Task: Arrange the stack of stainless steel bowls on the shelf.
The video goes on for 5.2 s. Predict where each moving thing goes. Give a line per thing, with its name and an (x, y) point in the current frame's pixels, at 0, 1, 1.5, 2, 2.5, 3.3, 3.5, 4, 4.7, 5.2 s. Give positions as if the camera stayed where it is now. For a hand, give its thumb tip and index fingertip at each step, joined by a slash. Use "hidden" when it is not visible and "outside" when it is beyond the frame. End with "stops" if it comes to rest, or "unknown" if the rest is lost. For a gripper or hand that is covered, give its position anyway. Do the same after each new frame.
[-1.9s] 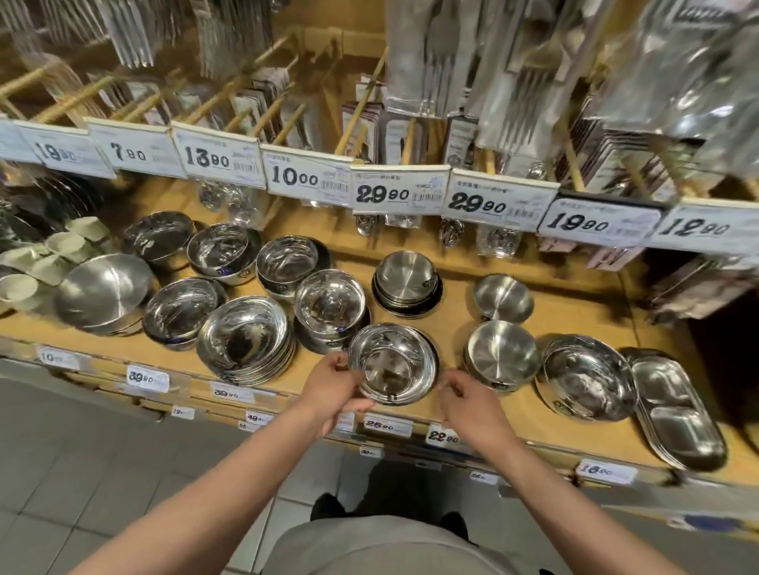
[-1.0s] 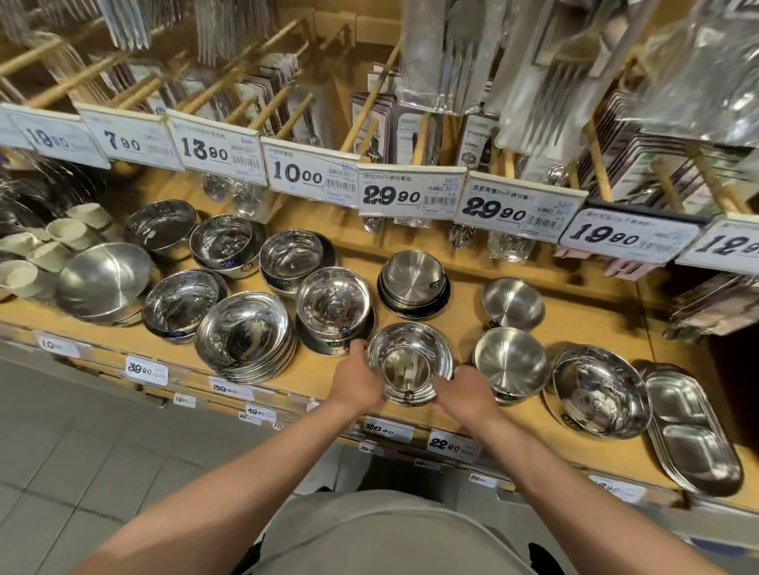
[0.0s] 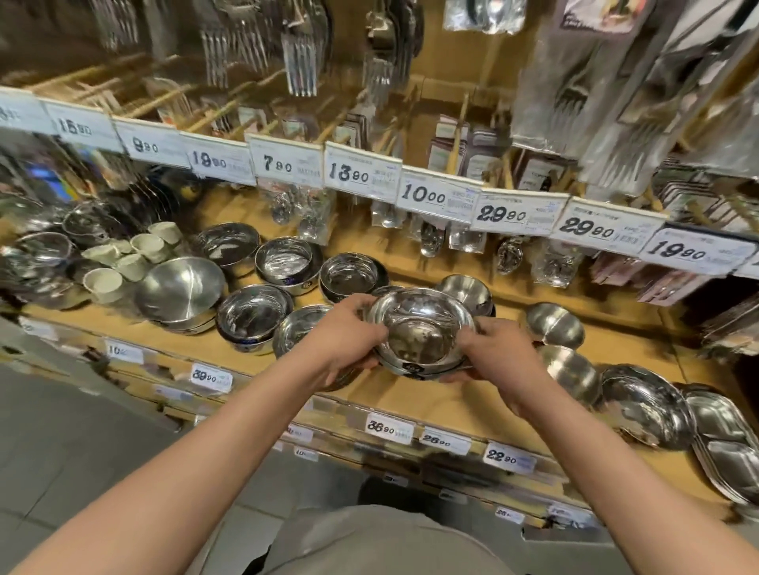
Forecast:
short stack of shallow polished steel bowls: (420, 332) (336, 313) (317, 326) stops
small polished steel bowl: (396, 312) (396, 312) (396, 312) (396, 312) (396, 312) (396, 312) (396, 312) (392, 319) (409, 305) (471, 330)
brushed steel bowl: hidden hidden hidden hidden hidden (391, 346) (391, 346) hidden hidden (438, 351)
left hand: (385, 331)/(382, 301) (295, 313)/(297, 305) (280, 324)/(279, 317) (280, 330)/(285, 312) (283, 326)/(286, 306) (311, 284)/(319, 272) (315, 285)/(326, 276) (292, 289)/(302, 282) (319, 279)/(332, 271) (433, 304)/(443, 319)
right hand: (459, 337)/(448, 343) (370, 315)/(362, 308) (350, 332)/(353, 326) (348, 336)/(342, 338) (350, 342)/(352, 345) (410, 329)/(430, 332) (413, 327)/(428, 332) (413, 334)/(419, 345) (422, 335)/(421, 324) (473, 366)/(472, 363)

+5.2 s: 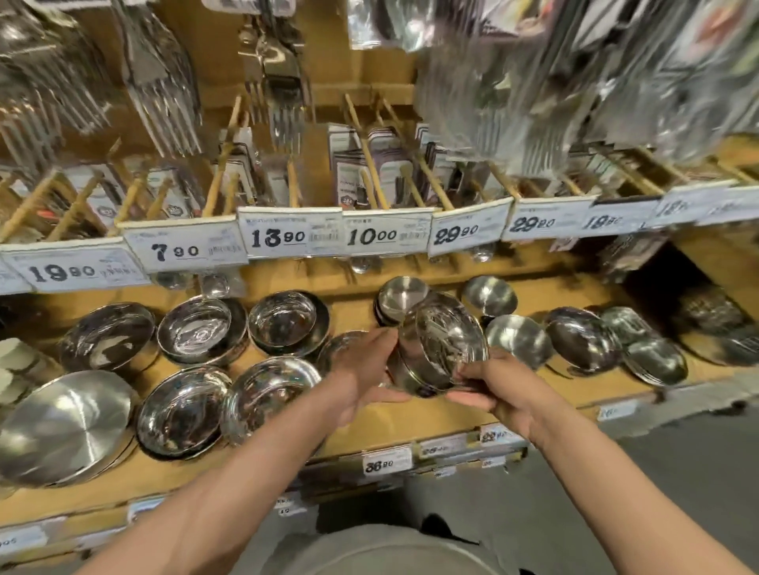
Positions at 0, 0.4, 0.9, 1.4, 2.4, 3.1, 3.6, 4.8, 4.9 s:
small polished steel bowl: (442, 341) (492, 326) (456, 365) stops
brushed steel bowl: (409, 368) (423, 347) (360, 353) (382, 368) (510, 325) (515, 332) (521, 335) (506, 333) (507, 332)
left hand: (397, 330)/(409, 339) (411, 344)/(412, 338) (348, 367)/(339, 355) (366, 384)/(365, 375) (501, 329)/(497, 333) (497, 338)/(491, 338) (497, 341)/(502, 345) (489, 345)/(482, 341) (487, 344)/(482, 341)
right hand: (454, 374)/(449, 369) (503, 354)/(496, 351) (462, 378)/(453, 365) (458, 381)/(452, 375) (565, 330)/(554, 336) (545, 334)/(548, 335) (546, 336)/(560, 341) (530, 338)/(528, 345) (530, 339)/(532, 346)

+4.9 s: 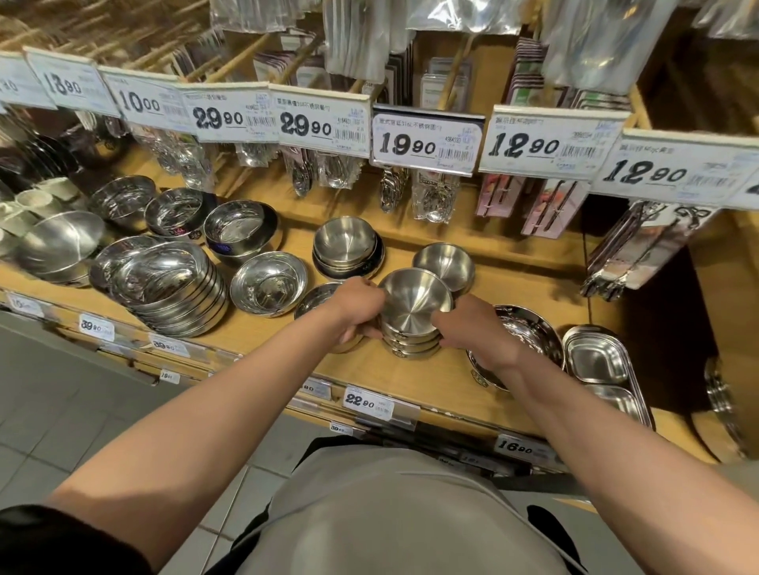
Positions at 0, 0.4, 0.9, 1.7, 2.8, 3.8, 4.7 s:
brushed steel bowl: (444, 267) (444, 267) (444, 267) (444, 267) (443, 266) (494, 273) (439, 273)
brushed steel bowl: (345, 241) (345, 241) (345, 241) (345, 241) (345, 241) (345, 242) (329, 277)
left hand: (381, 304)/(386, 302) (389, 299)/(385, 300) (388, 302)/(386, 303) (385, 303)/(384, 299) (324, 264)/(327, 267) (328, 239)/(316, 256) (302, 272)/(311, 268)
right hand: (435, 318)/(440, 329) (439, 312)/(439, 318) (439, 313)/(440, 319) (431, 310)/(435, 319) (464, 267)/(475, 270) (512, 287)/(510, 287) (461, 290)/(459, 286)

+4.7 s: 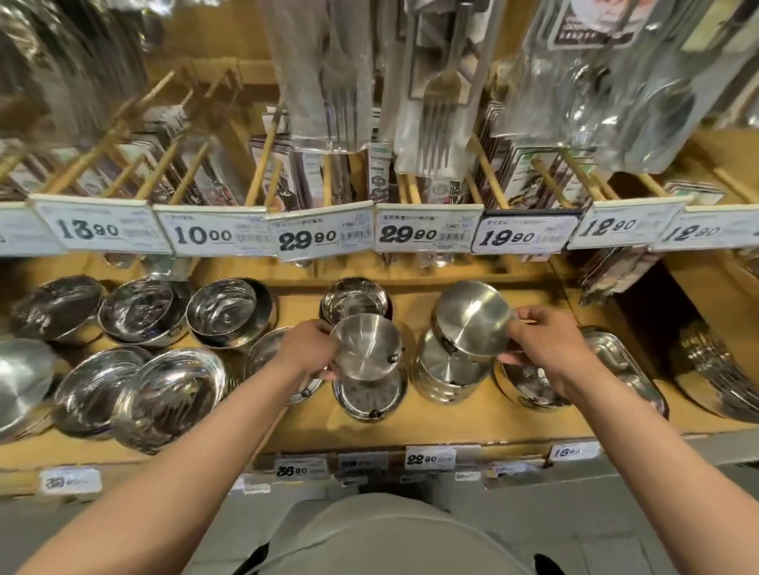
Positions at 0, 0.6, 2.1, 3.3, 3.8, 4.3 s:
brushed steel bowl: (473, 318) (463, 339) stops
brushed steel bowl: (365, 346) (369, 377) (371, 375) (371, 375) (371, 375) (355, 376)
stack of brushed steel bowls: (441, 387) (441, 387) (449, 388) (446, 372) stops
left hand: (333, 348)/(342, 341) (343, 364)/(343, 358) (417, 327)/(435, 331) (354, 355)/(348, 368) (344, 354)/(327, 373) (337, 358)/(333, 347)
right hand: (502, 330)/(500, 328) (490, 329)/(486, 331) (483, 327)/(471, 318) (519, 340)/(503, 344) (483, 377)/(477, 383) (463, 386)/(457, 386)

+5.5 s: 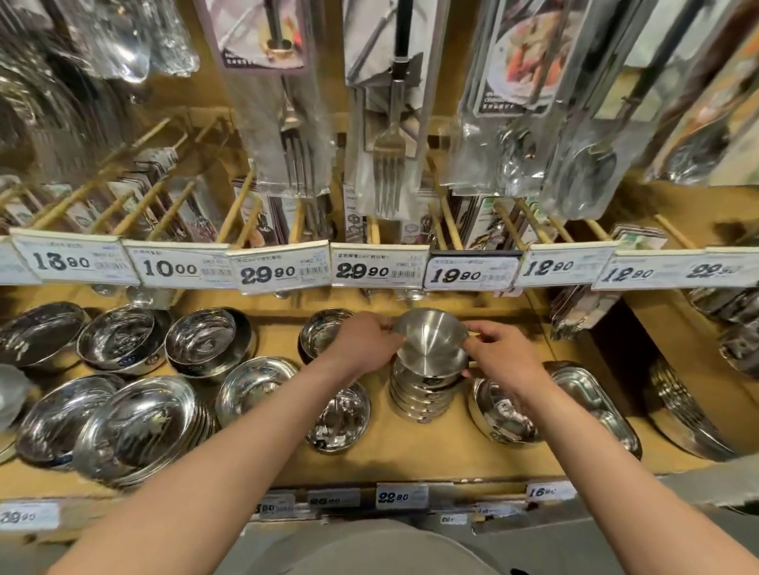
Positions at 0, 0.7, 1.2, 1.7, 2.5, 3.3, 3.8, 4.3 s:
large polished steel bowl: (505, 411) (505, 411) (505, 411) (505, 411) (505, 411) (505, 404) (498, 397) (497, 405)
left hand: (403, 331)/(406, 336) (404, 336)/(405, 332) (395, 328)/(402, 342) (396, 330)/(404, 335) (388, 404)/(399, 409) (398, 442)/(402, 442) (339, 457)/(346, 453) (298, 423)/(295, 428)
right hand: (461, 339)/(452, 327) (463, 345)/(454, 328) (469, 335)/(453, 336) (466, 337)/(448, 343) (565, 397)/(557, 396) (532, 413)/(529, 393) (521, 419)/(530, 381) (524, 424)/(532, 393)

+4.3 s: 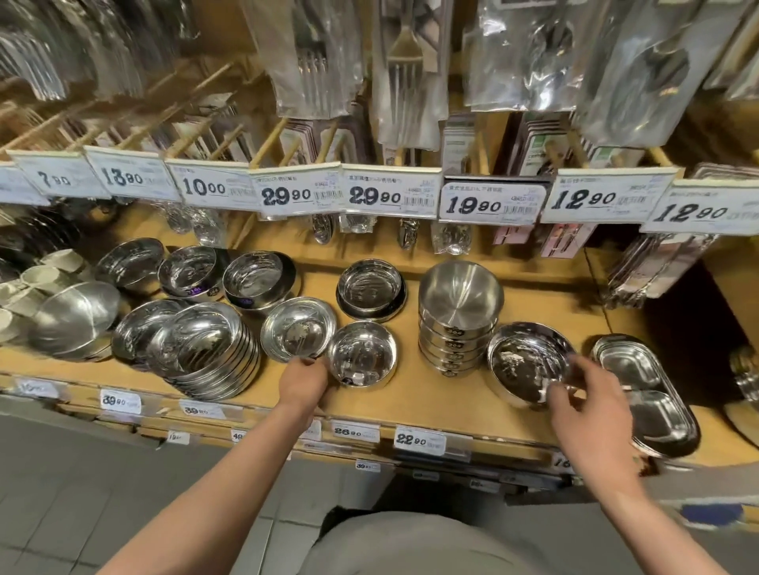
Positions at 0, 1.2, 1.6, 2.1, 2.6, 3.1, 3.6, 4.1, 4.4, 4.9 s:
shallow polished steel bowl: (298, 330) (311, 311) (261, 306) (217, 315) (200, 333) (203, 333) (204, 333) (204, 332) (210, 322) (211, 317)
left hand: (328, 359)/(326, 363) (288, 335)/(291, 332) (226, 335)/(235, 331) (161, 321)/(160, 322) (152, 345)/(146, 335) (156, 345)/(151, 338) (153, 337)/(153, 332) (155, 333)/(177, 329) (166, 319)/(187, 316) (189, 383)/(203, 389)
right hand: (553, 387)/(568, 357) (380, 376)/(374, 362) (281, 324)/(280, 320) (229, 338)/(255, 323) (221, 353)/(237, 332) (224, 351)/(242, 327) (222, 341)/(254, 324) (237, 329)/(255, 327) (247, 319)/(246, 316) (381, 373)/(375, 370)

